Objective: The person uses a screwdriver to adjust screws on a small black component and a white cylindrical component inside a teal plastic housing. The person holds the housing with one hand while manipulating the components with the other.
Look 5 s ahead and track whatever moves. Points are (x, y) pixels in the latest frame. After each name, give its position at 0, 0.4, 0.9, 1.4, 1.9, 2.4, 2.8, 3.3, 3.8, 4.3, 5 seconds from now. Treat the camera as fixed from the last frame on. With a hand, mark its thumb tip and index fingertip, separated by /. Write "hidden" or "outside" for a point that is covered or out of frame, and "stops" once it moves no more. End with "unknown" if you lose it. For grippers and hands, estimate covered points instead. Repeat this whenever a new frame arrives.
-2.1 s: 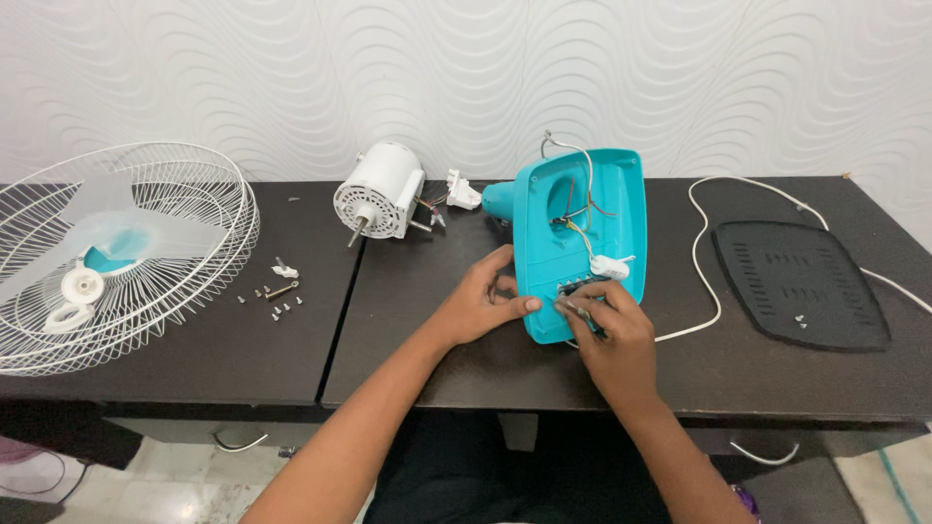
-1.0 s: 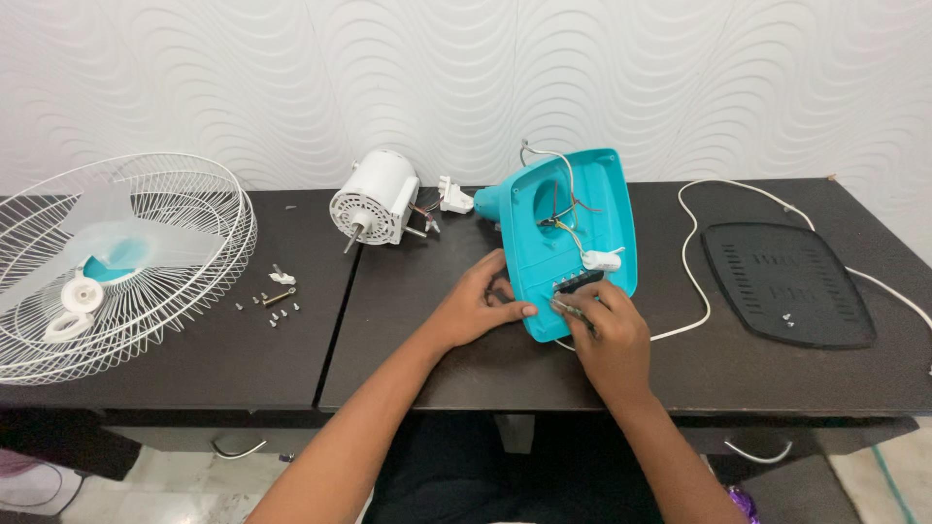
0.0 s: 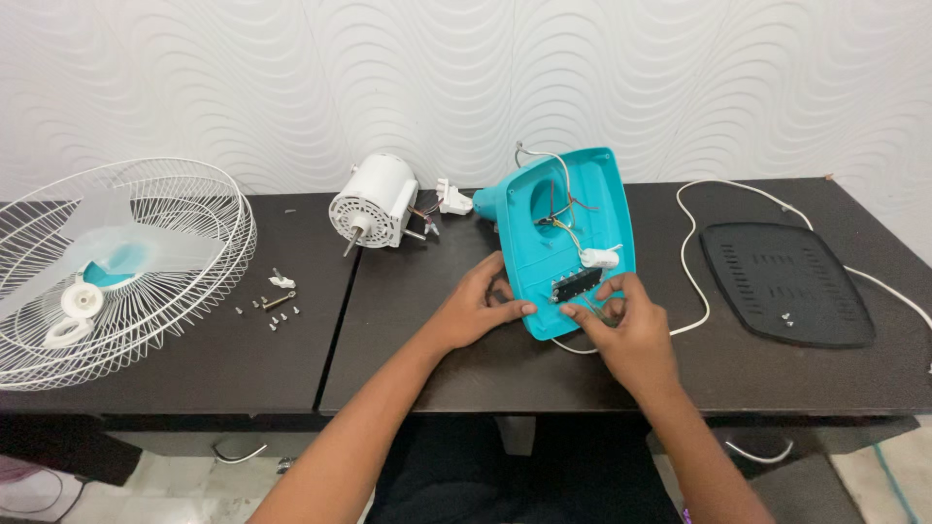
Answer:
green-handled screwdriver: (600, 313) (606, 314) (599, 313) (582, 303) (567, 303) (569, 304) (573, 306) (577, 307) (566, 305) stops
right hand: (567, 308)/(601, 296) (596, 324)/(592, 306) (588, 314)/(584, 303) (579, 309)/(589, 301) (575, 316)/(593, 307) (578, 317)/(596, 307) (583, 319)/(595, 307) (583, 320)/(597, 303) (576, 319)/(598, 310) (577, 315)/(612, 317) (578, 313)/(602, 317)

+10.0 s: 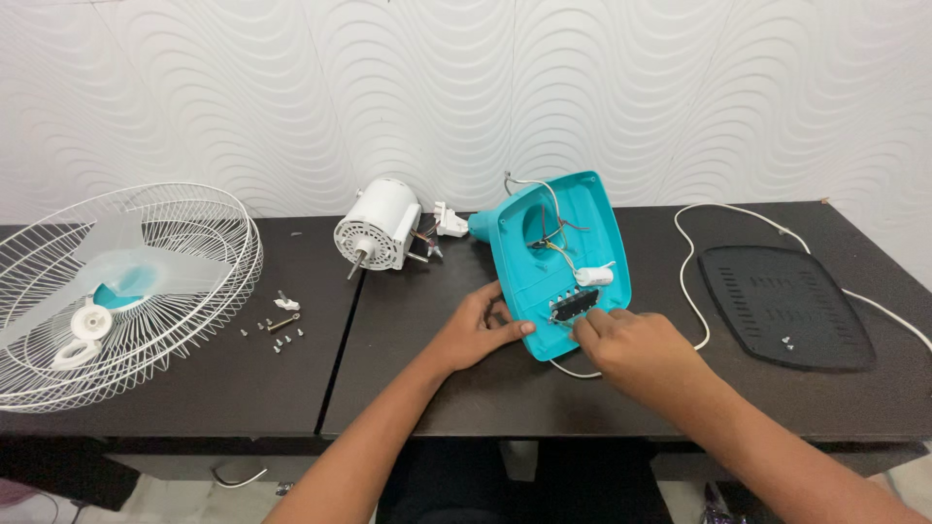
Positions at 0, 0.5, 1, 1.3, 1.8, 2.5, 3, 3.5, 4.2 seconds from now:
left hand: (532, 329)/(530, 294) (530, 327)/(532, 299) (528, 324)/(530, 293) (529, 325)/(532, 293) (529, 325)/(532, 290) (529, 326)/(531, 290) (528, 327)/(530, 289) (525, 325)/(528, 290) (513, 311)/(519, 286)
right hand: (589, 345)/(593, 338) (581, 346)/(586, 326) (590, 347)/(583, 328) (584, 343)/(585, 327) (601, 346)/(577, 322) (592, 348)/(587, 327) (568, 338)/(586, 343) (599, 347)/(575, 318) (566, 334)/(571, 339)

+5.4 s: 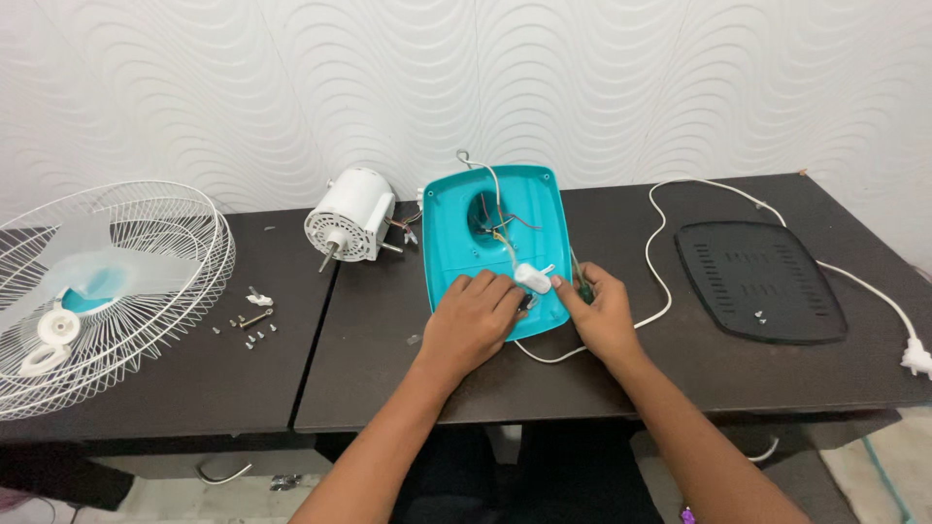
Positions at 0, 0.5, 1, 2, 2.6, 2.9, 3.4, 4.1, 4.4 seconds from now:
green-handled screwdriver: (582, 282) (582, 284) (583, 287) (581, 288) (579, 288) (580, 288) (606, 281) (630, 302) (630, 302)
left hand: (525, 317)/(518, 299) (525, 313)/(519, 290) (528, 317)/(528, 295) (535, 311)/(531, 300) (534, 311)/(527, 305) (535, 315)/(532, 300) stops
right hand: (554, 282)/(557, 284) (550, 285)/(556, 285) (553, 288)/(558, 290) (552, 287)/(553, 286) (549, 289)/(553, 289) (550, 288)/(553, 284) (608, 279)/(594, 271) (766, 297)/(771, 287) (749, 313)/(760, 305)

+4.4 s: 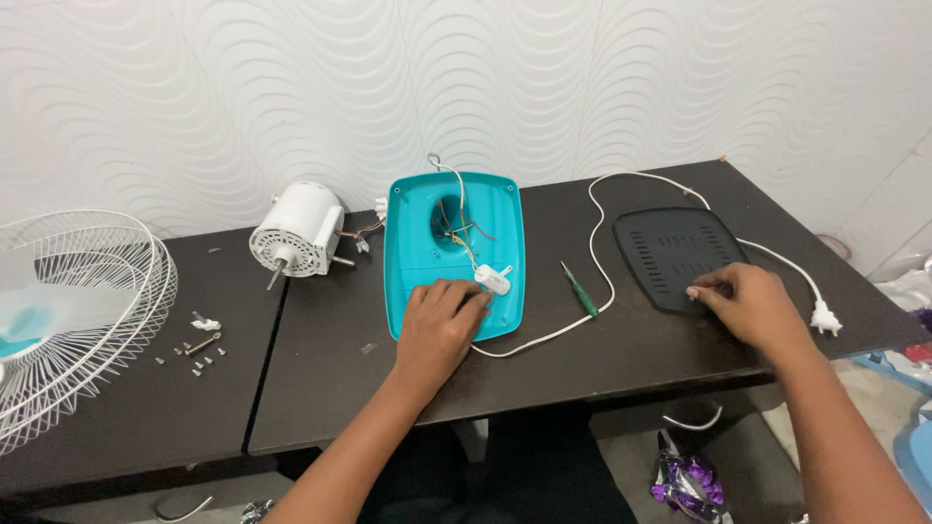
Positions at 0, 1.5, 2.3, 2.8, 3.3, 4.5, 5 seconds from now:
small silver screw: (692, 293) (492, 298) (487, 304) (481, 308) hidden hidden hidden
right hand: (692, 294)/(702, 285) (509, 307)/(503, 294) (505, 311)/(503, 301) (498, 311)/(498, 301) stops

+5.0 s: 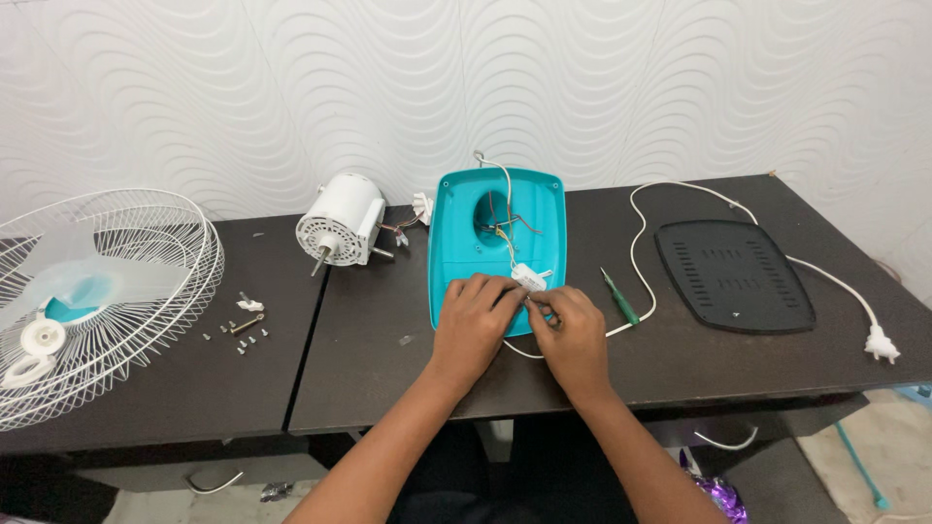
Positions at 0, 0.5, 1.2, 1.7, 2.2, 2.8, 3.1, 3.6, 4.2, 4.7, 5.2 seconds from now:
green-handled screwdriver: (620, 298) (620, 298) (620, 298) (620, 298) (620, 298) (635, 274) (588, 306) (580, 312) (586, 308) (585, 312) (570, 312)
right hand: (529, 306)/(533, 297) (527, 306)/(531, 292) (527, 305)/(533, 297) (528, 305)/(533, 296) (542, 300)/(550, 287) (634, 281)/(643, 276) (585, 312)/(588, 296) (575, 318)/(576, 304) (586, 311)/(587, 303) (588, 318)/(584, 305) (576, 314)/(572, 304)

